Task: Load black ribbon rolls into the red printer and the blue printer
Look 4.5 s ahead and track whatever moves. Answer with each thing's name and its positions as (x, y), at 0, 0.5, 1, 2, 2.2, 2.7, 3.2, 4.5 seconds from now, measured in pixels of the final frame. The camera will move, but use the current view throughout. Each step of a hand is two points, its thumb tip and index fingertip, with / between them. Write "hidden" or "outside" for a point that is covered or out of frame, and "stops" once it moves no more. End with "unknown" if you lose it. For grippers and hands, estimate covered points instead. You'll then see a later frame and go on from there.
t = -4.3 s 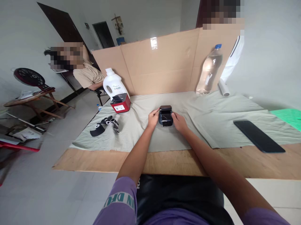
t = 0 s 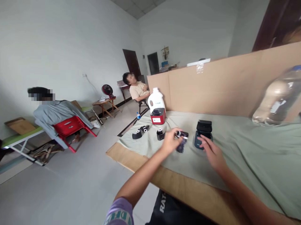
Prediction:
wide black ribbon roll: (182, 136) (203, 145) (205, 146) (204, 136) (204, 135) (204, 135) (203, 134) hidden
left hand: (182, 137)/(183, 131) (202, 148)/(206, 140) (203, 150)/(206, 140) (200, 144)/(195, 133) (199, 141)/(195, 132) (197, 144)/(201, 136) (198, 144)/(201, 136) (205, 151)/(200, 133)
right hand: (204, 140)/(200, 135) (199, 143)/(198, 138) (205, 144)/(202, 143) (208, 134)/(205, 132) (206, 131)/(203, 129) (207, 133)/(204, 132) (211, 126)/(210, 122) (206, 134)/(210, 131)

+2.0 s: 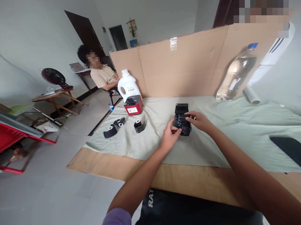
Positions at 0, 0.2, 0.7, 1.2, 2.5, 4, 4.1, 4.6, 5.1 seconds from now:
blue printer: (182, 124) (182, 123) (182, 124) (182, 124) (183, 124) (224, 108) stops
left hand: (181, 129)/(175, 118) (179, 125)/(175, 117) (178, 128)/(181, 120) (178, 128)/(180, 120) (185, 134)/(179, 117) (223, 114)/(215, 102) (207, 110)/(203, 101) (127, 104)/(124, 103) (129, 104)/(130, 102)
right hand: (187, 117)/(184, 115) (184, 113)/(181, 112) (185, 115)/(182, 115) (188, 108)/(187, 104) (184, 116)/(187, 112) (246, 100)/(238, 102) (242, 99)/(242, 98) (143, 107)/(146, 101) (136, 107)/(139, 99)

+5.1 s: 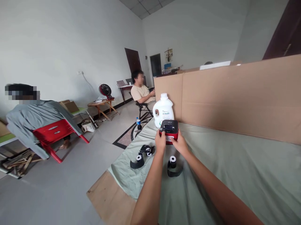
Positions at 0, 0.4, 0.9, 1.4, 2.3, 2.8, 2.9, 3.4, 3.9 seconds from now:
red printer with black lid: (169, 131) (217, 150) (261, 199) (260, 199) (262, 199) (260, 196) (260, 197) (263, 199) (266, 206)
left hand: (163, 132)/(163, 129) (210, 149)/(207, 140) (253, 206)/(240, 182) (244, 201)/(234, 181) (244, 202)/(240, 187) (232, 186)/(235, 186) (232, 186)/(236, 187) (232, 185)/(233, 191) (237, 186)/(231, 192)
right hand: (171, 138)/(175, 128) (221, 160)/(227, 145) outside/(298, 205) outside/(294, 200) outside/(288, 198) outside/(286, 198) outside/(285, 198) outside/(290, 200) outside/(296, 200)

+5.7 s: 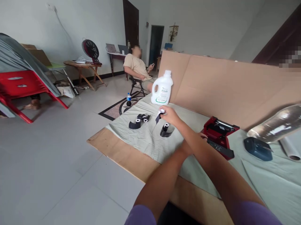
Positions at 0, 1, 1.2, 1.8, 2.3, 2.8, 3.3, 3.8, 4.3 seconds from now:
wide black ribbon roll: (165, 129) (167, 128) (178, 124) (203, 139) (212, 145) (219, 150) (213, 146) stops
narrow black ribbon roll: (161, 113) (156, 121) stops
right hand: (162, 115)/(159, 111) (168, 127)/(165, 124) (182, 127)/(179, 120) (216, 141)/(212, 135) (226, 140)/(217, 138) (222, 143)/(216, 141) (215, 137)/(213, 136) (213, 142)/(210, 140) (215, 141)/(211, 140)

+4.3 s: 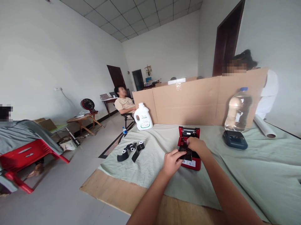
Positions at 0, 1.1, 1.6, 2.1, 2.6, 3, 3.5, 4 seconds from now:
left hand: (179, 158)/(186, 153) (181, 156)/(186, 150) (179, 150)/(180, 144) stops
right hand: (190, 147)/(187, 147) (200, 146)/(197, 140) stops

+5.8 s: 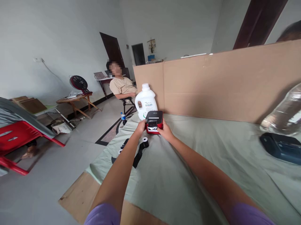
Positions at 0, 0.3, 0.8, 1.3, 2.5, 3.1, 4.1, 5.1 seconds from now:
blue printer: (281, 148) (281, 148) (283, 147) (274, 156) (217, 176) stops
left hand: (146, 121)/(147, 122) (161, 134)/(163, 123) (225, 204)/(223, 183) (224, 200)/(221, 180) (208, 172)/(207, 166) (206, 173)/(206, 173) (205, 171)/(205, 173) (204, 169)/(202, 171)
right hand: (154, 127)/(157, 117) (190, 154)/(187, 143) (275, 153)/outside (272, 161)/(300, 164) (214, 192)/(237, 178) (216, 194)/(237, 177) (216, 193)/(237, 176) (215, 194)/(238, 180)

